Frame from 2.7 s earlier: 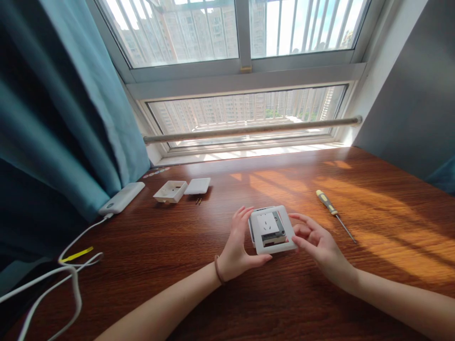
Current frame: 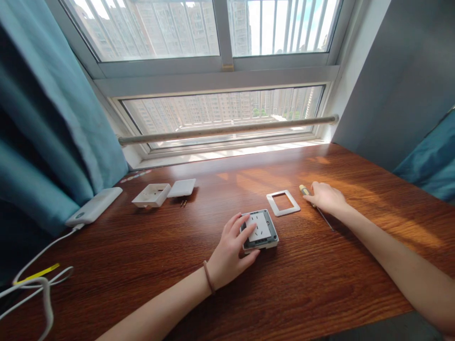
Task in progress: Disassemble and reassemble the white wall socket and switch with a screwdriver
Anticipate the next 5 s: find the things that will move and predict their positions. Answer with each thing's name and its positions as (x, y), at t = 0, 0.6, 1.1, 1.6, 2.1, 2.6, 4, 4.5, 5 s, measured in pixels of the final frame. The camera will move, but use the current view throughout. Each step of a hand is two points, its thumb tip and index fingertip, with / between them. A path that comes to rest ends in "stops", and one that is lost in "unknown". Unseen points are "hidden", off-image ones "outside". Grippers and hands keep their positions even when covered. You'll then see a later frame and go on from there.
yellow and gray screwdriver: (314, 205) (281, 187) (279, 192) (279, 197) (276, 195) (272, 196) stops
left hand: (253, 250)/(257, 226) (268, 234)/(267, 214) stops
right hand: (304, 195)/(311, 193) (280, 178)/(285, 175) (279, 189)/(284, 182) (285, 202)/(282, 189) (275, 192)/(278, 181) (280, 192)/(273, 173) (278, 198)/(280, 184) (275, 201)/(273, 179) (282, 191)/(274, 176)

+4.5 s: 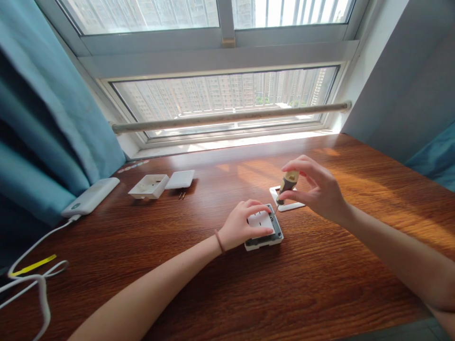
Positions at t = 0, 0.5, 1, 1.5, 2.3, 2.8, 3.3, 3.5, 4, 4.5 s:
right hand: (282, 197)/(281, 172) (290, 186)/(283, 169) (291, 185)/(287, 161) (286, 198)/(280, 171) (286, 191)/(286, 172) (290, 192)/(283, 170) (291, 185)/(286, 163) (284, 187)/(290, 164) (286, 185)/(285, 166) (288, 184)/(285, 162)

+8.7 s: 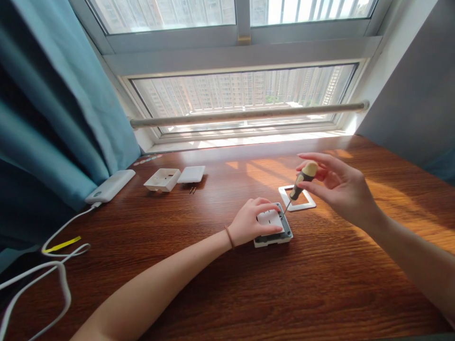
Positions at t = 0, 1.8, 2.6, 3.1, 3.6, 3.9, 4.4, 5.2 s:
yellow and gray screwdriver: (295, 193) hidden hidden (318, 205) (316, 203) (315, 204) stops
left hand: (282, 231)/(281, 211) (280, 233)/(281, 220) (280, 232)/(282, 219) (279, 231)/(279, 221) (279, 224)/(280, 221) (279, 225)/(280, 221) (279, 225)/(281, 220) (282, 223)/(282, 224)

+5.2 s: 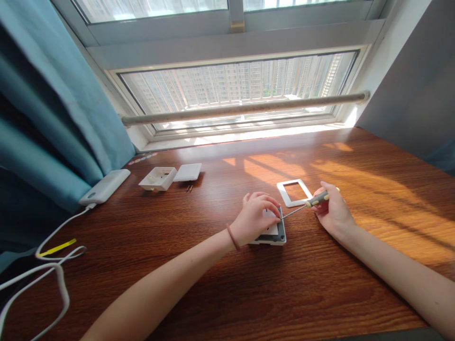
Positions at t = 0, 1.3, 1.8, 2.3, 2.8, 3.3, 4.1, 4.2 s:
small metal screw: (280, 219) (266, 198) (207, 196) (199, 189) hidden hidden (202, 194) (200, 195)
left hand: (280, 220)/(281, 221) (265, 194)/(253, 185) (208, 193)/(207, 193) (199, 189)/(197, 192) (197, 189)/(189, 190) (202, 192)/(198, 196) (204, 194)/(198, 193) (208, 194)/(202, 191)

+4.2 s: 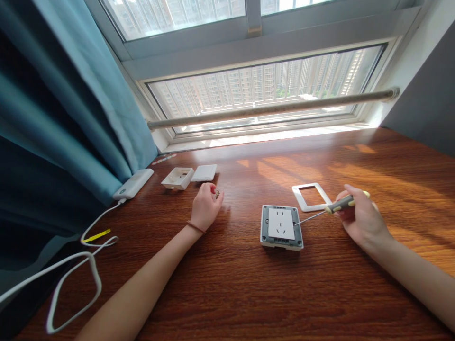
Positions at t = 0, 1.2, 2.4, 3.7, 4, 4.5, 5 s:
yellow and gray screwdriver: (332, 207) (304, 192) (301, 197) (295, 194) stops
white and gray wall socket: (281, 226) (290, 223) stops
left hand: (223, 194)/(218, 191) (280, 247)/(279, 210) (281, 248)/(278, 217) stops
right hand: (345, 186)/(345, 199) (304, 183)/(315, 186) (296, 207)/(299, 189) (297, 195)/(303, 171) (307, 196)/(300, 168) (306, 193)/(303, 167) (300, 194)/(302, 172)

